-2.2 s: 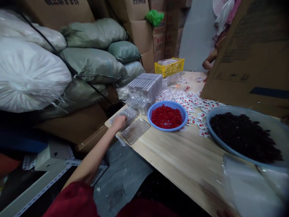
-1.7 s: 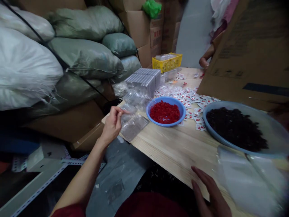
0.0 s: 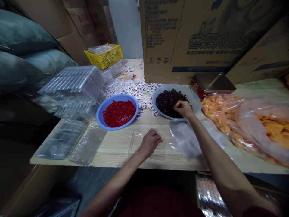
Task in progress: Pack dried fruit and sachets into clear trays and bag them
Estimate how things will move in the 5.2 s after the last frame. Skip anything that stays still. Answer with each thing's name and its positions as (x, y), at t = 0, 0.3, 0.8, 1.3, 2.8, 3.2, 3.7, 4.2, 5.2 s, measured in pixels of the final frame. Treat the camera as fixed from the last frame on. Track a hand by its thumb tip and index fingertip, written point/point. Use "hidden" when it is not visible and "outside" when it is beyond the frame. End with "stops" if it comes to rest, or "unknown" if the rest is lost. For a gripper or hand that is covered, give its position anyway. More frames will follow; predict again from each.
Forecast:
white and red sachet: hidden hidden hidden hidden hidden (162, 124) (152, 135) (146, 136) (150, 137)
white and red sachet: hidden hidden hidden hidden hidden hidden (151, 140) (149, 147) (147, 148)
red dried fruit piece: hidden hidden hidden (150, 135) (156, 143) stops
dark dried fruit piece: (174, 108) (166, 129) (157, 138) stops
dark dried fruit piece: hidden hidden hidden (183, 106) (159, 145) stops
left hand: (164, 141)/(163, 143) (126, 116)/(125, 112) (121, 124)/(122, 123) (148, 134)/(148, 134) (129, 110)/(130, 109) (160, 153)/(162, 154) (150, 137)/(150, 135) (144, 135)/(148, 136) (148, 138)/(149, 135)
right hand: (175, 108)/(176, 109) (169, 129)/(168, 130) (176, 119)/(173, 119) (183, 107)/(182, 106) (156, 117)/(152, 117) (164, 125)/(161, 124) (157, 134)/(159, 135) (152, 150)/(147, 150) (148, 151)/(147, 149)

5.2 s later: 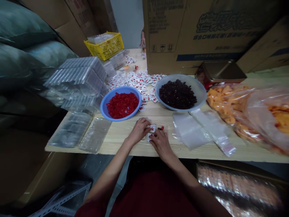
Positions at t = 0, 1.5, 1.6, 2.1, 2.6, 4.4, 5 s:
orange dried mango slice: hidden hidden outside (138, 134) hidden (141, 137) (141, 137)
orange dried mango slice: hidden hidden hidden hidden hidden outside (145, 127)
left hand: (151, 129)/(151, 126) (145, 130)/(142, 116) (146, 130)/(143, 117) (127, 134)/(126, 125) (147, 134)/(151, 127) unknown
right hand: (150, 141)/(150, 139) outside outside (137, 137)/(134, 136) (155, 133)/(152, 133) outside (150, 128)/(149, 128)

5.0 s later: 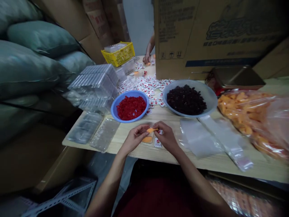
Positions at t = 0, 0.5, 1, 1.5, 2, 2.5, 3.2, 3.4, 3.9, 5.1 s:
clear tray lid: (105, 134) (105, 134) (105, 134) (105, 134) (105, 131) (105, 132) (103, 132) (90, 137) (145, 147) (159, 138)
orange dried mango slice: (152, 130) (148, 130) (148, 132) (147, 133) (147, 133) (147, 133) (147, 133) (147, 133) (147, 133) (149, 134)
left hand: (149, 133)/(150, 127) (146, 138)/(148, 135) (147, 135)/(149, 132) (157, 141)/(157, 127) (114, 133)/(113, 136) (112, 133)/(114, 136) (100, 133)/(101, 133) (84, 141)/(86, 141) (124, 143)/(130, 138) unknown
right hand: (157, 132)/(155, 131) (153, 131)/(151, 131) (154, 132)/(148, 132) (161, 127)/(152, 124) (181, 143)/(179, 140) (181, 146)/(178, 142) (177, 151)/(175, 146) (162, 155)/(160, 150) (165, 152)/(168, 138) (172, 138)/(173, 130)

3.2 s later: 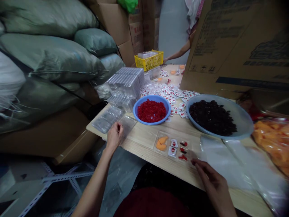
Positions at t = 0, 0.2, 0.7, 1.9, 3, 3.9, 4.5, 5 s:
clear compartment tray: (173, 148) (173, 148) (173, 148) (176, 149) (150, 142) (196, 156) (185, 153) (191, 159)
clear tray lid: (124, 127) (119, 129) (164, 152) (177, 148) (151, 141) (199, 156) (188, 152) (194, 158)
white and red sachet: (174, 143) (174, 143) (174, 143) (178, 144) (150, 135) (198, 149) (186, 146) (193, 154)
white and red sachet: (173, 151) (173, 151) (173, 151) (175, 154) (152, 147) (199, 163) (187, 157) (193, 165)
orange dried mango slice: (161, 146) (161, 146) (161, 146) (163, 149) (141, 150) (184, 161) (174, 158) (179, 164)
orange dried mango slice: (163, 140) (163, 140) (163, 140) (166, 141) (140, 141) (182, 150) (172, 148) (178, 153)
red dried fruit piece: (186, 143) (186, 143) (186, 143) (190, 147) (159, 131) hidden hidden hidden
red dried fruit piece: (182, 149) (182, 149) (182, 149) hidden (159, 138) hidden hidden hidden
red dried fruit piece: (183, 157) (183, 157) hidden (186, 160) (162, 145) hidden hidden hidden
dark dried fruit piece: (182, 144) (182, 144) (182, 144) (187, 147) (158, 134) hidden hidden hidden
dark dried fruit piece: (184, 152) (184, 152) hidden hidden (160, 140) hidden hidden hidden
clear plastic bag: (224, 160) (224, 160) (224, 160) (224, 160) (215, 152) (221, 156) (215, 153) (215, 154)
left hand: (122, 127)/(122, 127) (114, 130)/(115, 131) (145, 143)/(149, 140) unknown
right hand: (197, 168)/(193, 162) (179, 167)/(176, 161) (184, 165)/(187, 150) (191, 152)/(192, 145) (216, 169)/(213, 172) (225, 168)/(228, 173) (216, 162)/(220, 170) (226, 162)/(226, 169)

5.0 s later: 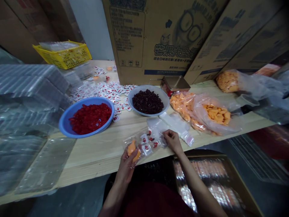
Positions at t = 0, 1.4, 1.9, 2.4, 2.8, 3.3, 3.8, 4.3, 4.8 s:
clear compartment tray: (143, 145) (151, 139) (152, 139) (153, 138) (152, 139) (156, 139) (157, 138) (158, 138) (162, 133)
clear tray lid: (143, 143) (152, 137) (152, 138) (153, 137) (152, 138) (156, 138) (157, 137) (158, 137) (162, 132)
white and red sachet: (144, 139) (150, 132) (151, 132) (152, 131) (154, 133) (155, 133) (156, 132) (159, 135) hidden
white and red sachet: (146, 148) (154, 139) (155, 139) (156, 138) (157, 141) (162, 141) (160, 140) hidden hidden
orange dried mango slice: (136, 156) (146, 147) (147, 146) (149, 145) (150, 147) (155, 148) (153, 147) (156, 149) hidden
orange dried mango slice: (131, 148) (140, 140) (142, 139) (142, 140) (144, 140) (149, 140) (147, 141) (149, 143) hidden
clear plastic bag: (157, 130) (159, 130) (161, 129) (159, 129) (157, 128) (157, 128) (160, 128) (161, 130) (163, 130)
left hand: (139, 150)/(135, 143) (148, 140)/(144, 137) (149, 141)/(146, 137) (150, 140)/(145, 136) (152, 141)/(146, 136) (156, 142)/(152, 137) (154, 141)/(149, 138) (157, 143)/(153, 139) (157, 146)/(159, 146)
right hand: (163, 132)/(165, 137) (169, 133)/(167, 134) (171, 138)/(169, 139) (169, 138)/(168, 139) (161, 128)/(159, 128) (160, 125)/(158, 126) (169, 135)/(168, 136) (163, 144)/(162, 145) (155, 137)/(153, 141)

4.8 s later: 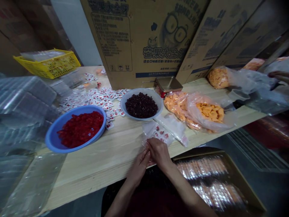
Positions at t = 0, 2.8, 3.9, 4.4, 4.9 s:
clear compartment tray: hidden outside outside (111, 159) (120, 154)
left hand: (152, 152)/(155, 151) (13, 199)/(15, 193) outside (97, 161)/(98, 166) (95, 131)/(96, 131)

